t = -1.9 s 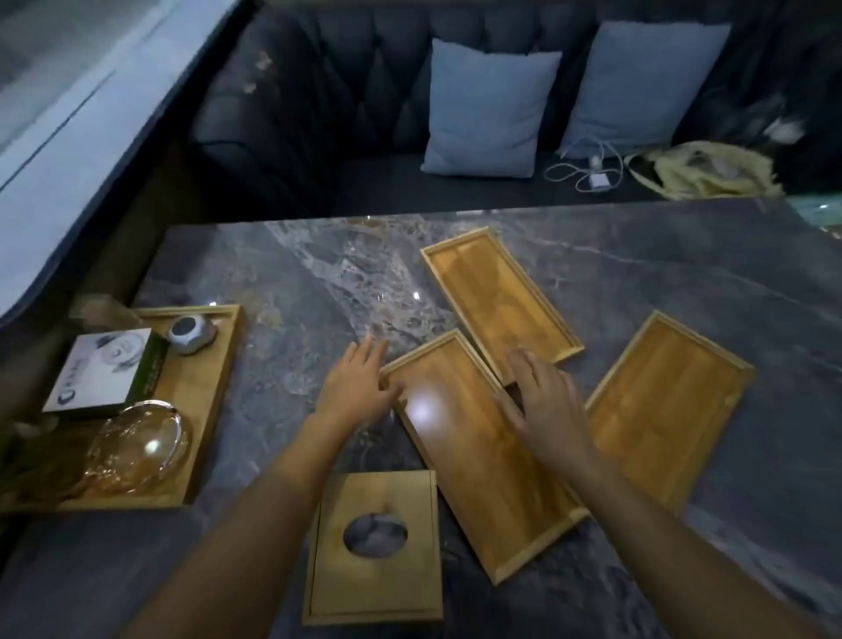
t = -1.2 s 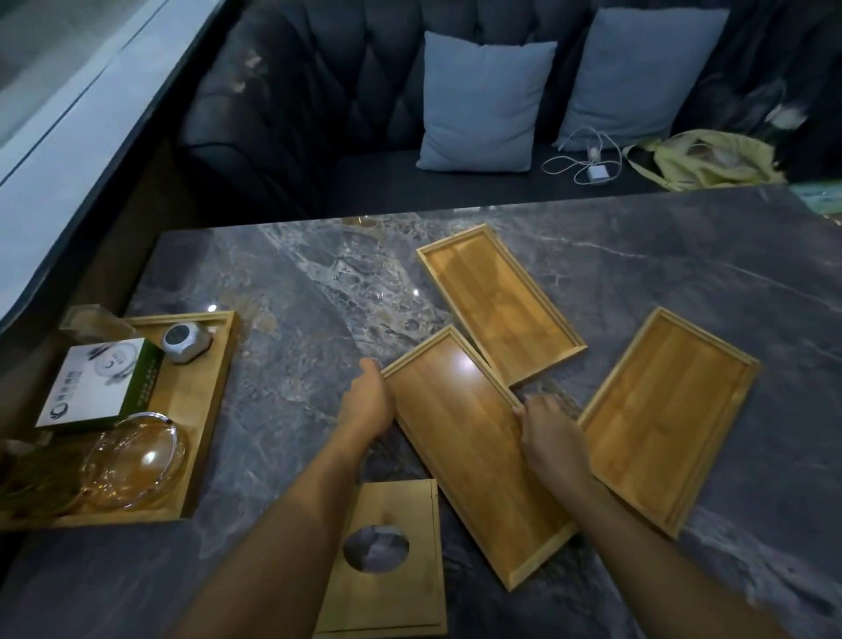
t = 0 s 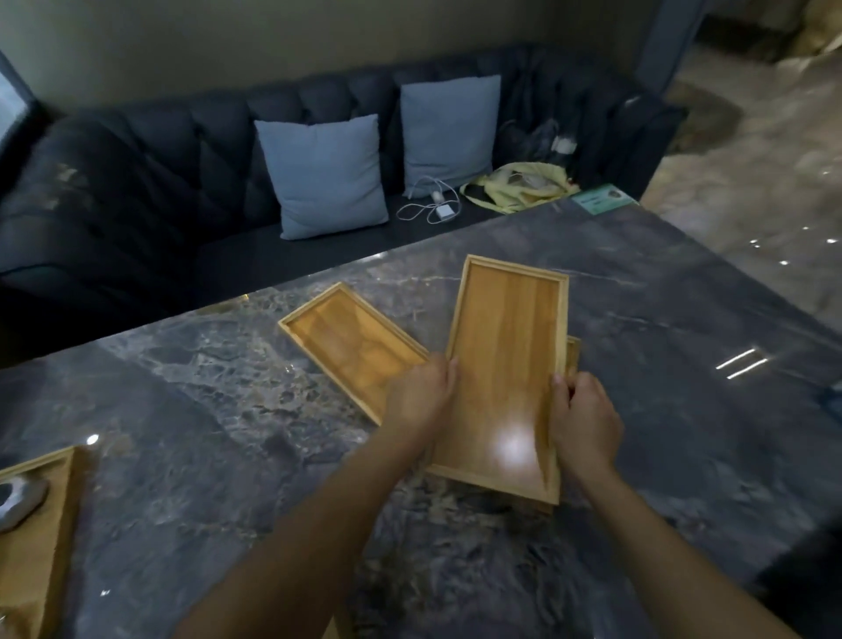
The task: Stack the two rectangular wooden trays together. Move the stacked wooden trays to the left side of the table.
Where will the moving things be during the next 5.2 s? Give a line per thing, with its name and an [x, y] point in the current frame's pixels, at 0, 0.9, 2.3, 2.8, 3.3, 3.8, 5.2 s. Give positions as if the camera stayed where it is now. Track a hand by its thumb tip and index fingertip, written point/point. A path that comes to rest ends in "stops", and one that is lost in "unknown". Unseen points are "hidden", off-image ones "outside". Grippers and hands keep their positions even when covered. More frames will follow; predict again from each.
rectangular wooden tray: [504, 375] [519, 404] [531, 390] [532, 387] [532, 387] [532, 387] hidden
rectangular wooden tray: [358, 349] [358, 349] [358, 349] [361, 350] [371, 362] [456, 319] [536, 386]
left hand: [453, 353]/[437, 365] [488, 387]/[471, 385] [476, 474]/[480, 446] [376, 377]/[351, 388] [353, 397]/[354, 393] [413, 345]/[419, 357] [481, 462]/[483, 442]
right hand: [561, 372]/[562, 399] [570, 403]/[580, 418] [551, 460]/[559, 439] [403, 361]/[431, 325] [404, 356]/[417, 365] [506, 341]/[511, 363] [569, 491]/[572, 467]

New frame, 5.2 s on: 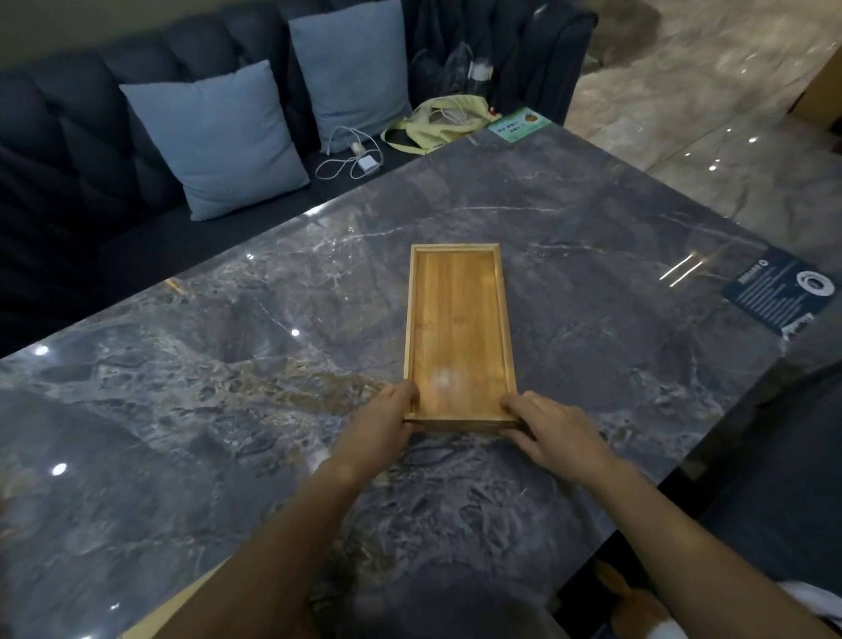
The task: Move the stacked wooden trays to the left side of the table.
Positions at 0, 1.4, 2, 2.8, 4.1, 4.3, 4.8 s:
rectangular wooden tray: [459, 332] [458, 331] [376, 314] [94, 482] [55, 550] [25, 567] outside
left hand: [417, 419]/[416, 398] [416, 317]/[435, 322] [330, 312]/[347, 303] [26, 510]/[55, 484] outside outside outside
right hand: [502, 428]/[504, 405] [500, 324]/[498, 314] [418, 307]/[417, 291] [146, 437]/[144, 414] [122, 491]/[104, 505] [120, 494]/[98, 510] [85, 548]/[76, 558]

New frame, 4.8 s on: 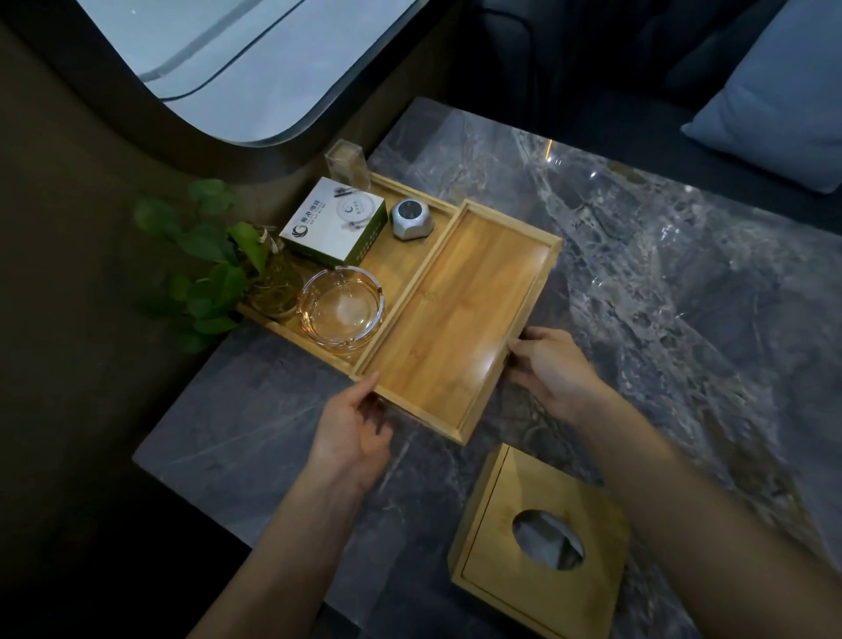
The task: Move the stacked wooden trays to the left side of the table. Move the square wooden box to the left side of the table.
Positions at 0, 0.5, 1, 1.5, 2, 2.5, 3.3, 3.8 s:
square wooden tissue box: [542, 544] [542, 544] [542, 544] [542, 544] [542, 544] [542, 544] [439, 526] [345, 470]
left hand: [383, 375]/[390, 367] [389, 385]/[392, 363] [395, 383]/[391, 365] [398, 384]/[390, 366] [395, 378]/[392, 365] [461, 429]/[480, 433] [414, 521]/[426, 489] [303, 513]/[298, 484]
right hand: [509, 340]/[492, 334] [511, 336]/[496, 328] [517, 289]/[522, 302] [520, 297]/[519, 295] [518, 290]/[521, 304] [589, 389]/[580, 390] [476, 511]/[517, 472] [347, 542]/[401, 449]

